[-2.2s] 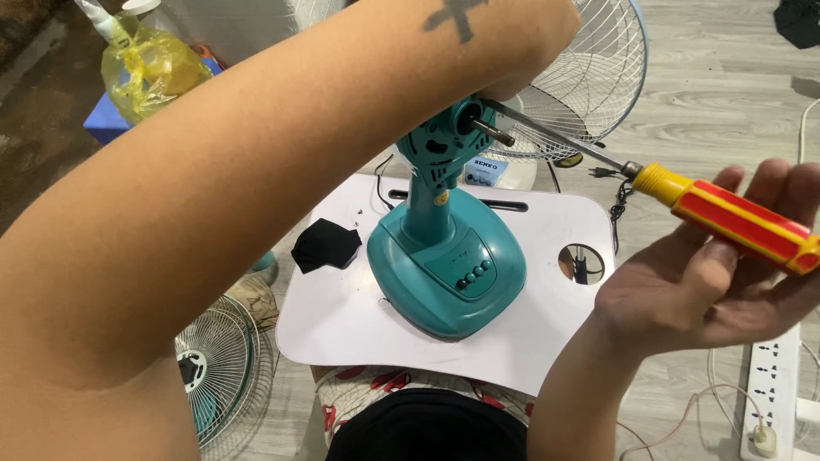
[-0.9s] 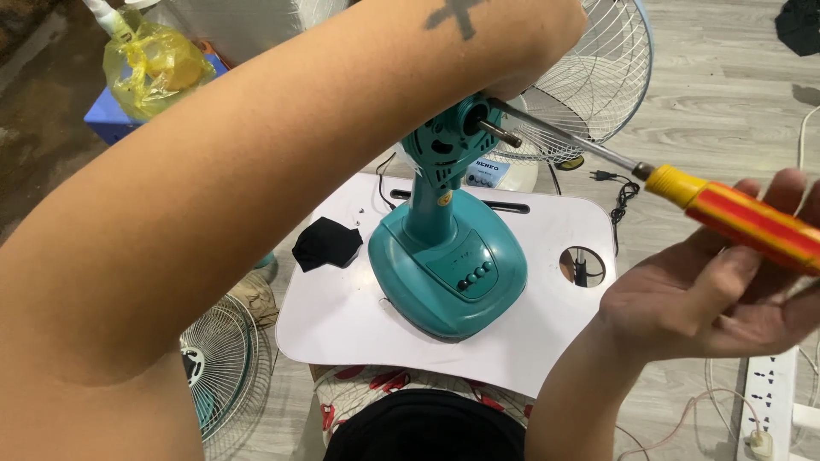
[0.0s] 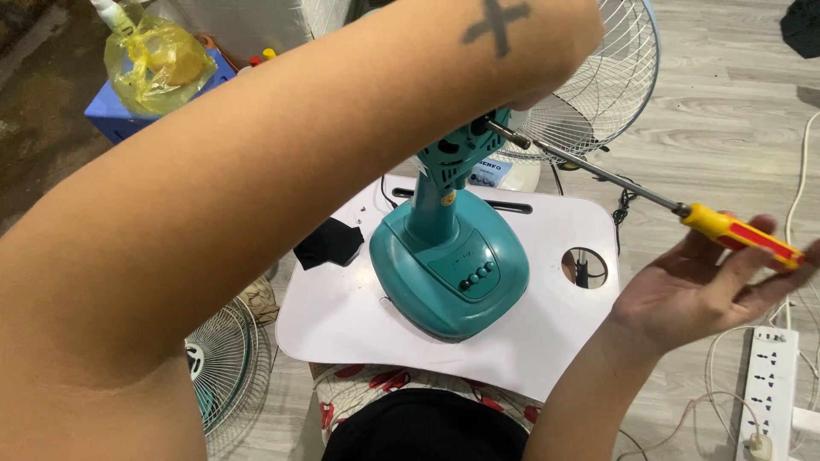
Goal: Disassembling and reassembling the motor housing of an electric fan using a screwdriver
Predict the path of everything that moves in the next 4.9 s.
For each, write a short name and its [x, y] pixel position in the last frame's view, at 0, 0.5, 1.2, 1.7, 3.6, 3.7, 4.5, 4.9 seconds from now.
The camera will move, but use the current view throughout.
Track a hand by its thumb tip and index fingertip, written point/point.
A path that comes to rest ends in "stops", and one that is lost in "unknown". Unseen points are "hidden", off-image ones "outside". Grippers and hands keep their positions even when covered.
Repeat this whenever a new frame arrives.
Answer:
red and yellow screwdriver: [692, 215] [629, 263] [567, 317] [546, 319] hidden [670, 210] [654, 195] [638, 215]
teal electric fan body: [442, 205] [425, 196] [425, 196] [425, 196] [425, 196] [425, 196] [424, 198] [424, 205]
left hand: [640, 55]/[650, 52] [553, 55]/[564, 49] [428, 315]/[433, 310] [469, 291]/[464, 282] [360, 166]/[338, 119] [428, 165]/[386, 76] [465, 154]/[433, 52] [463, 155]/[433, 54]
right hand: [762, 260]/[818, 257] [672, 224]/[715, 199] [548, 318]/[548, 295] [535, 315]/[540, 302] unknown

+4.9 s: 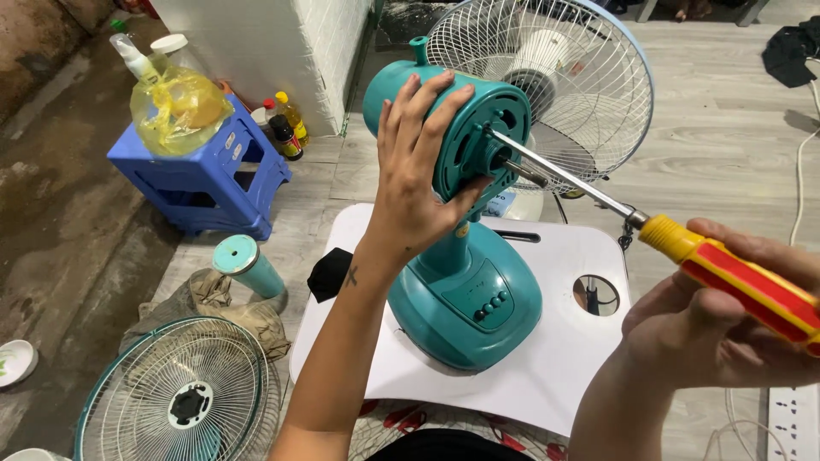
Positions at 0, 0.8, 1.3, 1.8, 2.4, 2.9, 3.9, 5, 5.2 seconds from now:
red and yellow screwdriver: [666, 236] [628, 253] [655, 225] [666, 221] [662, 226] [660, 221] [667, 212] [674, 213] [674, 215]
right hand: [719, 301]/outside [677, 324]/[759, 315] [692, 275]/[816, 269] [705, 284]/[786, 272] [702, 283]/[785, 256] [682, 261]/[778, 245] [760, 271]/[787, 244] [773, 280]/[799, 240] [770, 259]/[796, 250]

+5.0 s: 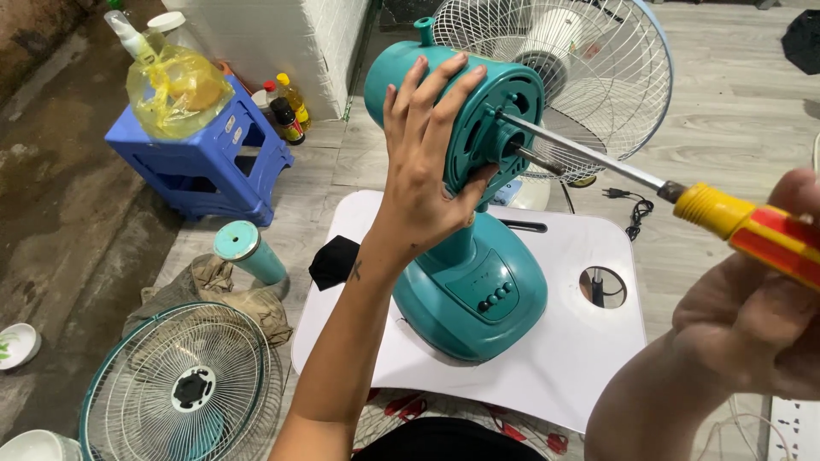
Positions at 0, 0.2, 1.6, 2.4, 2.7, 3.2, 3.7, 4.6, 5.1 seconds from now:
red and yellow screwdriver: [694, 204] [693, 206] [704, 195] [704, 188] [706, 183] [708, 192] [705, 208] [564, 243] [558, 245]
left hand: [493, 171]/[479, 79] [492, 169]/[476, 78] [637, 164]/[662, 139] [654, 185]/[695, 125] [659, 165]/[680, 147] [640, 153]/[684, 114] [507, 105]/[505, 115] [488, 90]/[490, 100] [482, 99]/[488, 105]
right hand: [798, 276]/outside [795, 254]/outside [814, 239]/outside [779, 227]/outside [773, 231]/outside [773, 229]/outside [754, 247]/outside [593, 226]/[595, 209] [583, 230]/[585, 211]

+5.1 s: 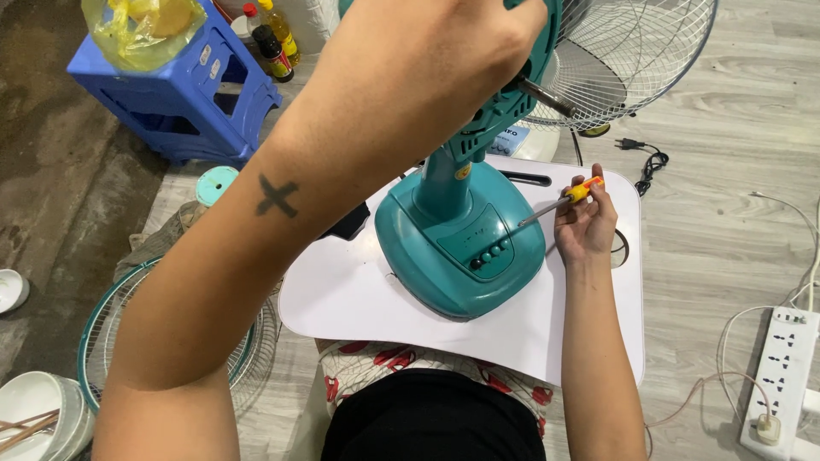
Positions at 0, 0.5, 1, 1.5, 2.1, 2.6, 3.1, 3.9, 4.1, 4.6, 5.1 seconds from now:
red and yellow screwdriver: [564, 201] [561, 204] [562, 202] [563, 202] [570, 219] [573, 180] [511, 162] [518, 159] [514, 154] [534, 169] [525, 168]
teal electric fan body: [451, 173] [451, 173] [451, 173] [451, 173] [451, 173] [451, 173] [443, 151] [445, 148] [441, 149] [449, 164] [449, 163]
teal round motor front cover: [502, 102] [502, 102] [502, 102] [502, 102] [502, 102] [502, 102] [502, 102] [502, 102] [488, 53] [493, 60] [501, 64]
left hand: [486, 13]/[493, 19] outside/[502, 3] [473, 11]/[488, 27] outside/[495, 24] [509, 86]/[488, 78] [349, 173]/[343, 177] [352, 180]/[348, 180] [353, 176]/[351, 168] [393, 170]/[352, 115] [480, 133]/[469, 22] [485, 156]/[480, 38]
right hand: [592, 186]/[597, 164] [589, 188]/[594, 166] [588, 186]/[593, 163] [590, 185]/[595, 163] [593, 191]/[588, 168] [513, 162]/[590, 82] [436, 144]/[540, 63] [442, 149]/[535, 65] [432, 154]/[504, 86] [446, 164]/[559, 79] [443, 162]/[532, 88]

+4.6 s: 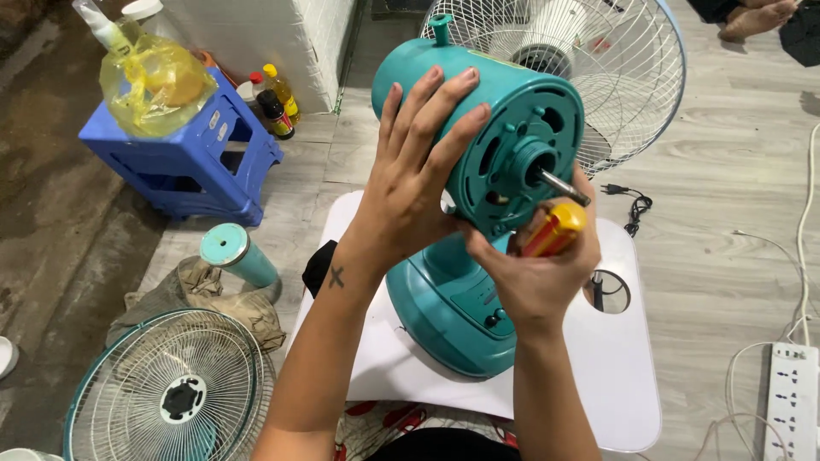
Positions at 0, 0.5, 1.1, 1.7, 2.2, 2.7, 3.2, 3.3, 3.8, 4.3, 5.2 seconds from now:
red and yellow screwdriver: [548, 234] [540, 234] [611, 353] [520, 372] [591, 358] [570, 353] [587, 353] [587, 354] [592, 357] [621, 356] [552, 366]
teal electric fan body: [461, 224] [461, 223] [465, 218] [465, 218] [465, 218] [468, 218] [499, 225] [504, 225] [506, 229] [530, 229] [522, 221]
teal round motor front cover: [519, 156] [527, 159] [608, 295] [214, 355] [203, 406] stops
left hand: [491, 198]/[487, 115] [496, 217]/[495, 127] [480, 367]/[474, 310] [204, 385]/[198, 375] [191, 393]/[150, 390] [497, 248]/[446, 203] [512, 263]/[499, 245] [512, 271]/[507, 217] [542, 264]/[517, 217] [540, 271]/[544, 230] [537, 259]/[465, 163]
right hand: [467, 230]/[564, 158] [464, 229]/[540, 164] [521, 323]/[578, 288] [513, 394]/[515, 381] [623, 315]/[606, 315] [574, 319]/[561, 314] [599, 319]/[588, 317] [597, 318]/[587, 317] [608, 314]/[597, 314] [667, 328]/[658, 325] [746, 273]/[732, 279]

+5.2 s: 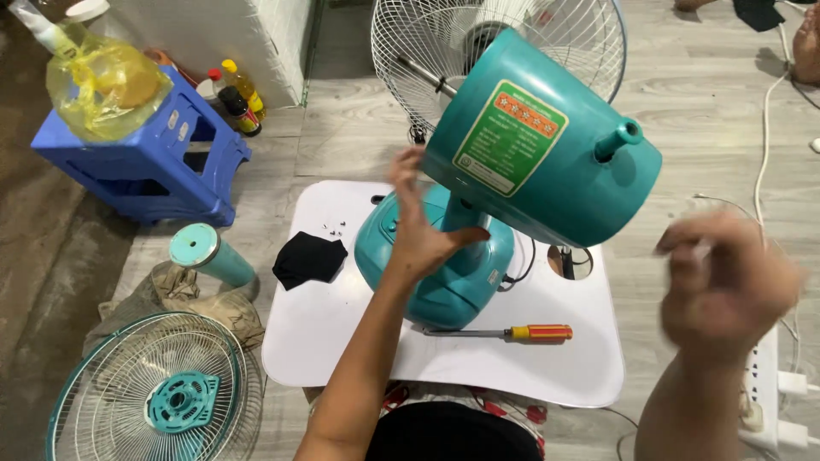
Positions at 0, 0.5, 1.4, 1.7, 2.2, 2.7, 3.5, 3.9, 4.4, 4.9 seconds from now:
teal electric fan body: [477, 199] [487, 191] [481, 196] [485, 196] [479, 193] [473, 192] [477, 191] [476, 192] [493, 197] [488, 199]
left hand: [493, 234]/[419, 145] [616, 221]/[605, 71] [604, 237]/[598, 91] [611, 241]/[596, 90] [602, 238]/[596, 94] [600, 233]/[587, 88] [610, 235]/[597, 91] [624, 170]/[609, 107] [612, 137]/[614, 118] [598, 139]/[614, 111]
right hand: [682, 232]/[673, 239] [613, 97]/[637, 132] [601, 105]/[628, 145] [601, 109]/[627, 150] [597, 107]/[620, 159] [589, 103]/[615, 147] [598, 105]/[618, 137] [656, 183]/[640, 109] [526, 197]/[616, 139] [527, 188]/[610, 142]

